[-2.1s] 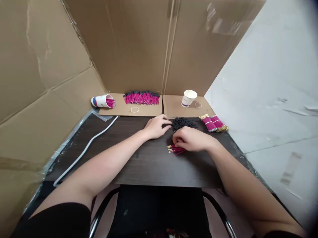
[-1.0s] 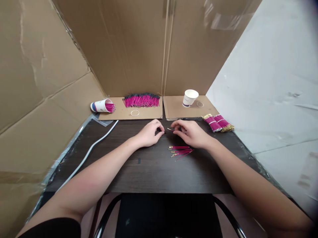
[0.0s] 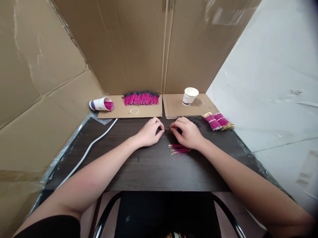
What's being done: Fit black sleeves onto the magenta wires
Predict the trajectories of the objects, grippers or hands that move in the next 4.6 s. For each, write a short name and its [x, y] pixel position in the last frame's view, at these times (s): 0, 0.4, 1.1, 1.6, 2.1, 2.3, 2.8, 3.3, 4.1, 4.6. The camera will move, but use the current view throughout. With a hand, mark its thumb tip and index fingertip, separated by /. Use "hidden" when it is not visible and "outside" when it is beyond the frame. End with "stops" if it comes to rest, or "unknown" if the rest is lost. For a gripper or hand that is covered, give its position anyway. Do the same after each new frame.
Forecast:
left hand: [164, 131]/[163, 132] [163, 132]/[163, 133] [164, 130]/[167, 125] [163, 129]/[164, 131] [166, 124]/[164, 125] [166, 125]/[166, 124] [166, 126]/[167, 125] [167, 128]/[168, 127] stops

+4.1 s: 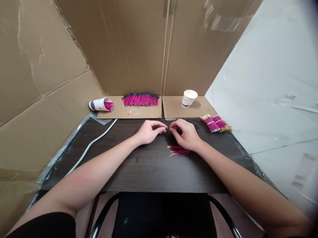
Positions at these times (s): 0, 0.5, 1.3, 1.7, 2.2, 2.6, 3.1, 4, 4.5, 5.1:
magenta wire: [169, 128] [169, 128] [169, 127] [169, 127] [170, 126] [170, 126] [168, 126] [162, 125] [150, 120] [150, 119]
small black sleeve: [166, 128] [166, 128] [167, 127] [167, 127] [166, 126] [166, 126] [163, 123] [156, 117] [147, 113] [151, 116]
left hand: [167, 129]/[168, 128] [168, 130]/[168, 129] [167, 129]/[167, 128] [167, 130]/[167, 129] [167, 129]/[166, 128] [168, 130]/[166, 128] [169, 129]/[168, 127] [163, 121]/[160, 125] [150, 119]/[149, 122] [152, 121]/[149, 124]
right hand: [172, 129]/[171, 131] [171, 129]/[171, 131] [172, 128]/[172, 130] [171, 128]/[171, 130] [172, 127]/[173, 129] [173, 127]/[173, 129] [171, 127]/[170, 130] [167, 133]/[169, 136] stops

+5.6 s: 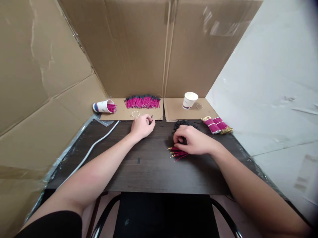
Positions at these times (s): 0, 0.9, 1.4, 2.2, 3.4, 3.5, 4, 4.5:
left hand: [154, 121]/[152, 123] [162, 127]/[163, 129] [163, 130]/[163, 132] [168, 130]/[168, 128] [170, 132]/[168, 131] stops
right hand: [177, 144]/[178, 146] [175, 150]/[176, 153] [172, 151]/[173, 151] [173, 132]/[171, 133] [173, 130]/[174, 132] stops

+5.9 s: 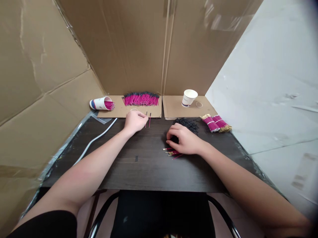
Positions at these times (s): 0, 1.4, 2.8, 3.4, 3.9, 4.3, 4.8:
magenta wire: hidden hidden [176, 119] [171, 119] [168, 121] stops
left hand: [146, 119]/[147, 120] [151, 121]/[149, 118] [163, 133]/[164, 132] [165, 134]/[167, 127] [167, 135]/[168, 121] [166, 135]/[170, 128] [164, 134]/[169, 131]
right hand: [169, 141]/[170, 142] [172, 147]/[173, 150] [182, 120]/[177, 122] [177, 121]/[173, 124] [173, 122]/[169, 125] [176, 122]/[172, 126] [175, 124]/[170, 127]

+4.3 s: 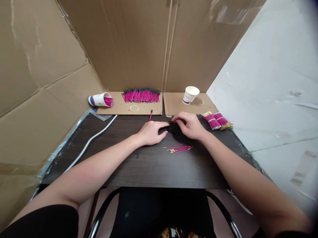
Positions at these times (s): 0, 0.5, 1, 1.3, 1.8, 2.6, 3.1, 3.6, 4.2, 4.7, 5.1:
magenta wire: [170, 119] [170, 119] [171, 118] [171, 120] [169, 121] [170, 126] [169, 128] [170, 128] [170, 128] [170, 126] [171, 124]
left hand: [166, 132]/[171, 125] [165, 131]/[169, 128] [165, 130]/[168, 127] [162, 129]/[166, 127] [162, 129]/[166, 128] [164, 131]/[164, 131] [165, 132]/[164, 132] [164, 132]/[164, 132] [163, 131]/[166, 131] [165, 126]/[166, 124] [167, 123]/[163, 121]
right hand: [177, 120]/[173, 123] [176, 121]/[171, 124] [177, 120]/[172, 123] [177, 122]/[172, 125] [175, 123]/[169, 121] [175, 127]/[174, 129] [174, 129]/[174, 130] [174, 129]/[174, 130] [174, 129]/[174, 130] [175, 127]/[175, 128] [176, 126]/[176, 127]

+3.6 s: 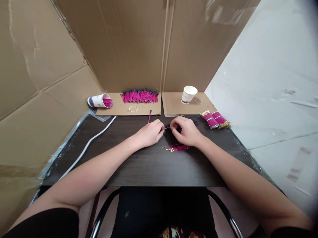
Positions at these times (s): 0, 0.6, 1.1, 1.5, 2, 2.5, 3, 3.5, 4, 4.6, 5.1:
left hand: [163, 131]/[163, 131] [162, 130]/[165, 131] [164, 126]/[165, 124] [166, 123]/[162, 121] [166, 124]/[162, 121] [167, 124]/[162, 122] [169, 125]/[162, 123] stops

